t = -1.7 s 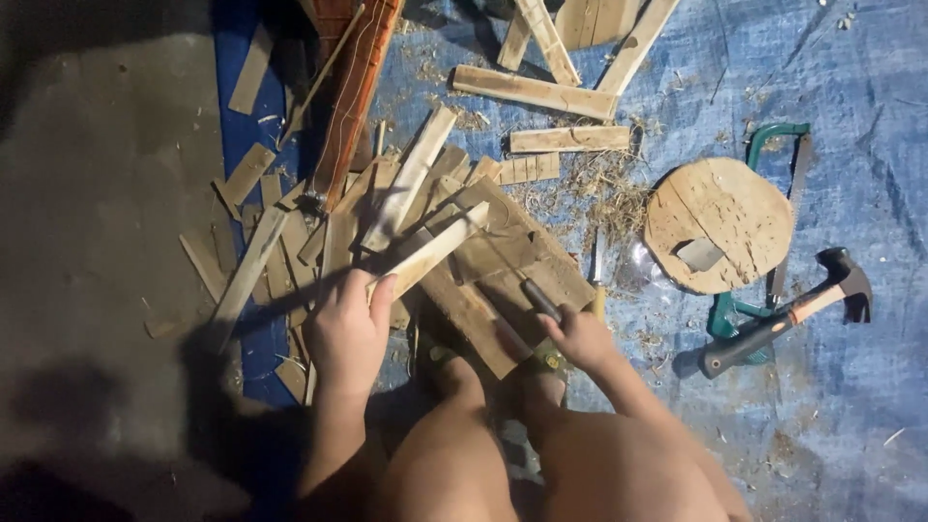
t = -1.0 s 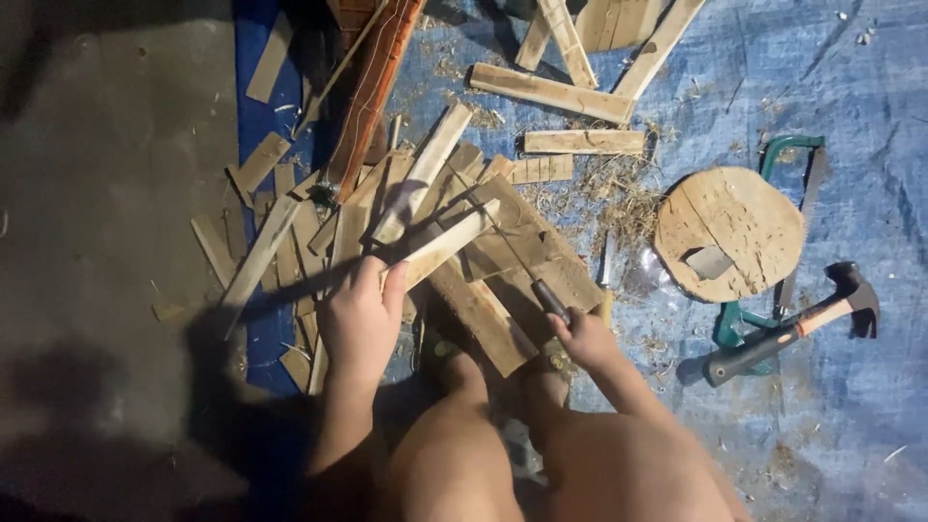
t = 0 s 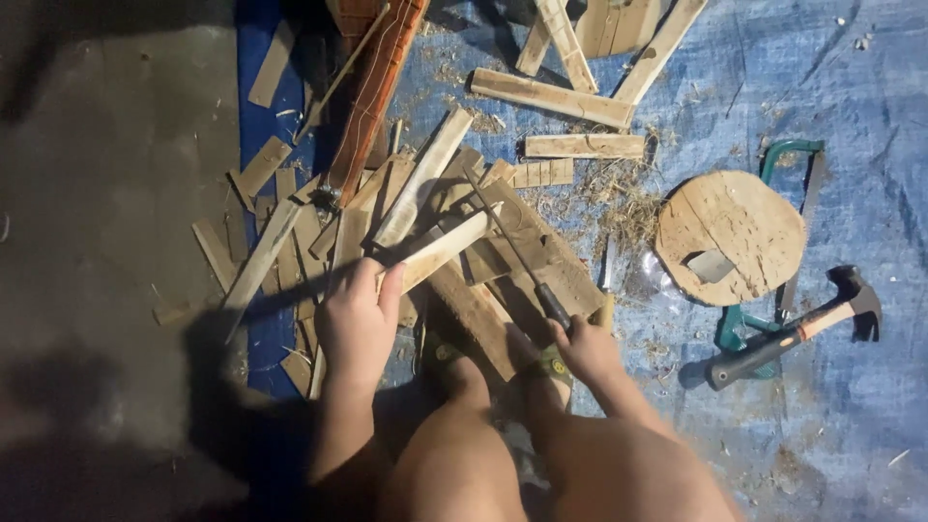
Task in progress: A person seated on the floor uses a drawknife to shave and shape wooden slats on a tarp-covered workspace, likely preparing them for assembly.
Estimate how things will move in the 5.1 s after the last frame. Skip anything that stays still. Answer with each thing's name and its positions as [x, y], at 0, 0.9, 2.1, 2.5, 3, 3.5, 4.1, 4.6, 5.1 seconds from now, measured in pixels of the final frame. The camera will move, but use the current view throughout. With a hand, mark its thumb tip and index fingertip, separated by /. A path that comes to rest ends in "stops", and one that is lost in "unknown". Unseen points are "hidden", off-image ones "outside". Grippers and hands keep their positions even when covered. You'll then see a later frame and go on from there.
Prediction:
long knife with dark handle: [519, 255] [509, 256] [518, 257] [528, 261] [519, 255] [501, 256] [531, 229] [646, 240] [563, 253]
left hand: [404, 270]/[382, 281] [406, 259]/[388, 267] [404, 250]/[389, 264] [404, 263]/[379, 280] [423, 273]/[401, 288] [398, 298]/[392, 267] [374, 329]/[371, 301] [332, 354]/[327, 324] [395, 307]/[393, 286]
right hand: [554, 326]/[571, 337] [556, 321]/[573, 329] [555, 321]/[574, 327] [560, 322]/[578, 338] [549, 320]/[573, 329] [550, 326]/[571, 329] [573, 301]/[600, 300] [649, 278]/[665, 293] [577, 307]/[588, 306]

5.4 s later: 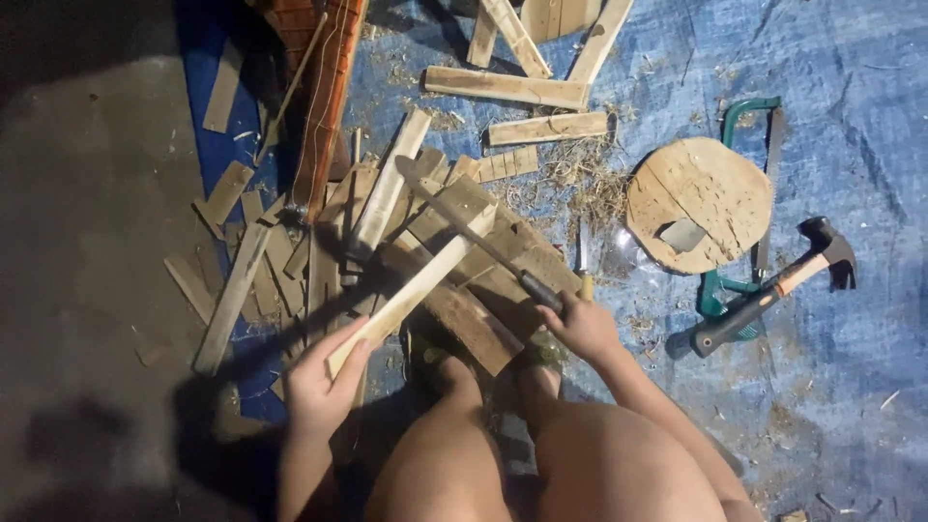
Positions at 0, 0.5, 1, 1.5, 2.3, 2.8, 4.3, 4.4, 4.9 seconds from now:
long knife with dark handle: [490, 248] [511, 228] [512, 243] [515, 240] [540, 245] [499, 269] [500, 288] [512, 271] [482, 263]
left hand: [367, 347]/[358, 319] [355, 355]/[345, 332] [361, 355]/[355, 330] [354, 347]/[348, 325] [349, 357]/[334, 334] [394, 340]/[377, 316] [413, 316]/[385, 303] [414, 317]/[388, 318] [398, 308]/[372, 312]
right hand: [543, 311]/[563, 310] [557, 294]/[581, 297] [565, 306]/[584, 305] [563, 297]/[588, 297] [573, 296]/[585, 315] [546, 323]/[550, 316] [547, 335]/[558, 340] [554, 323]/[566, 332] [545, 326]/[557, 324]

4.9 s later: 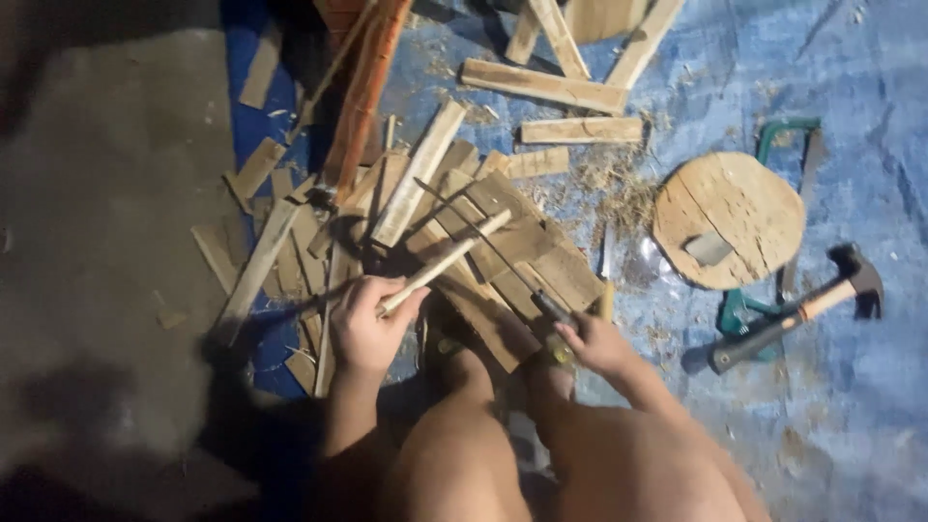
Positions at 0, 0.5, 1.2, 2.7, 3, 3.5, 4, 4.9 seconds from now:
long knife with dark handle: [502, 260] [514, 281] [528, 273] [535, 263] [491, 272] [491, 282] [490, 284] [505, 267]
left hand: [425, 291]/[400, 292] [436, 298]/[409, 295] [445, 305]/[419, 299] [446, 310]/[420, 305] [446, 310]/[418, 303] [440, 298]/[415, 299] [435, 300]/[412, 286] [437, 305]/[408, 296]
right hand: [560, 327]/[571, 327] [562, 342]/[573, 337] [560, 326]/[575, 329] [568, 320]/[581, 333] [552, 343]/[562, 336] [556, 351]/[564, 343] [555, 348]/[563, 349] [557, 340]/[565, 349]

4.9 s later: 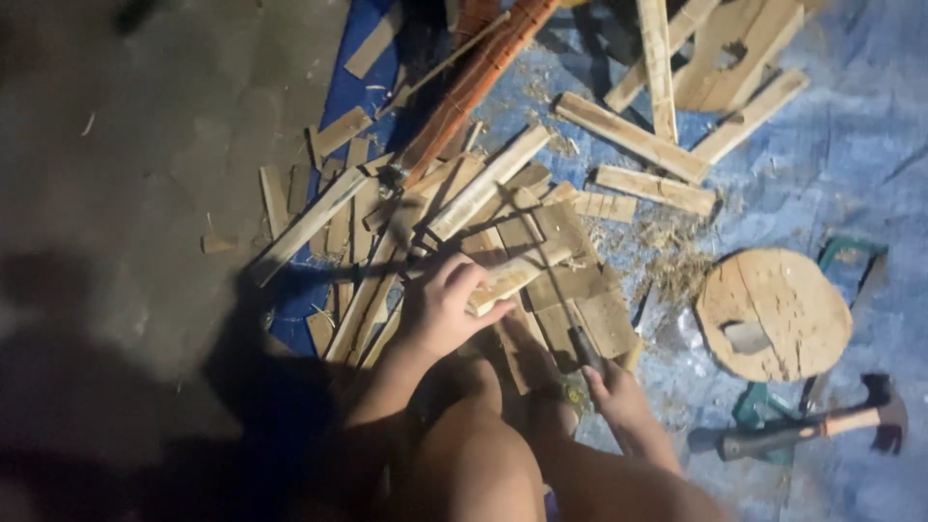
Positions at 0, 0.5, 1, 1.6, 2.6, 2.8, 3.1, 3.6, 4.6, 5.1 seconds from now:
pale wooden slat: [516, 274] [510, 283] [524, 274] [520, 260] [522, 260] [519, 260] [520, 264] [530, 262] [536, 268] [537, 261]
long knife with dark handle: [555, 287] [566, 279] [567, 295] [552, 292] [565, 293] [565, 280] stops
left hand: [506, 303]/[485, 286] [502, 310]/[478, 292] [508, 295]/[476, 288] [497, 279]/[464, 272] [499, 278]/[465, 273] [496, 277]/[462, 270] [507, 284]/[472, 278] [518, 276]/[484, 278] [523, 287]/[489, 289] [520, 278]/[485, 281]
right hand: [588, 372]/[592, 383] [590, 356]/[599, 363] [588, 361]/[596, 370] [584, 366]/[593, 373] [589, 356]/[604, 366] [592, 354]/[605, 371] [601, 351]/[617, 367] [594, 348]/[604, 366] [594, 341]/[605, 360] [593, 342]/[607, 354]

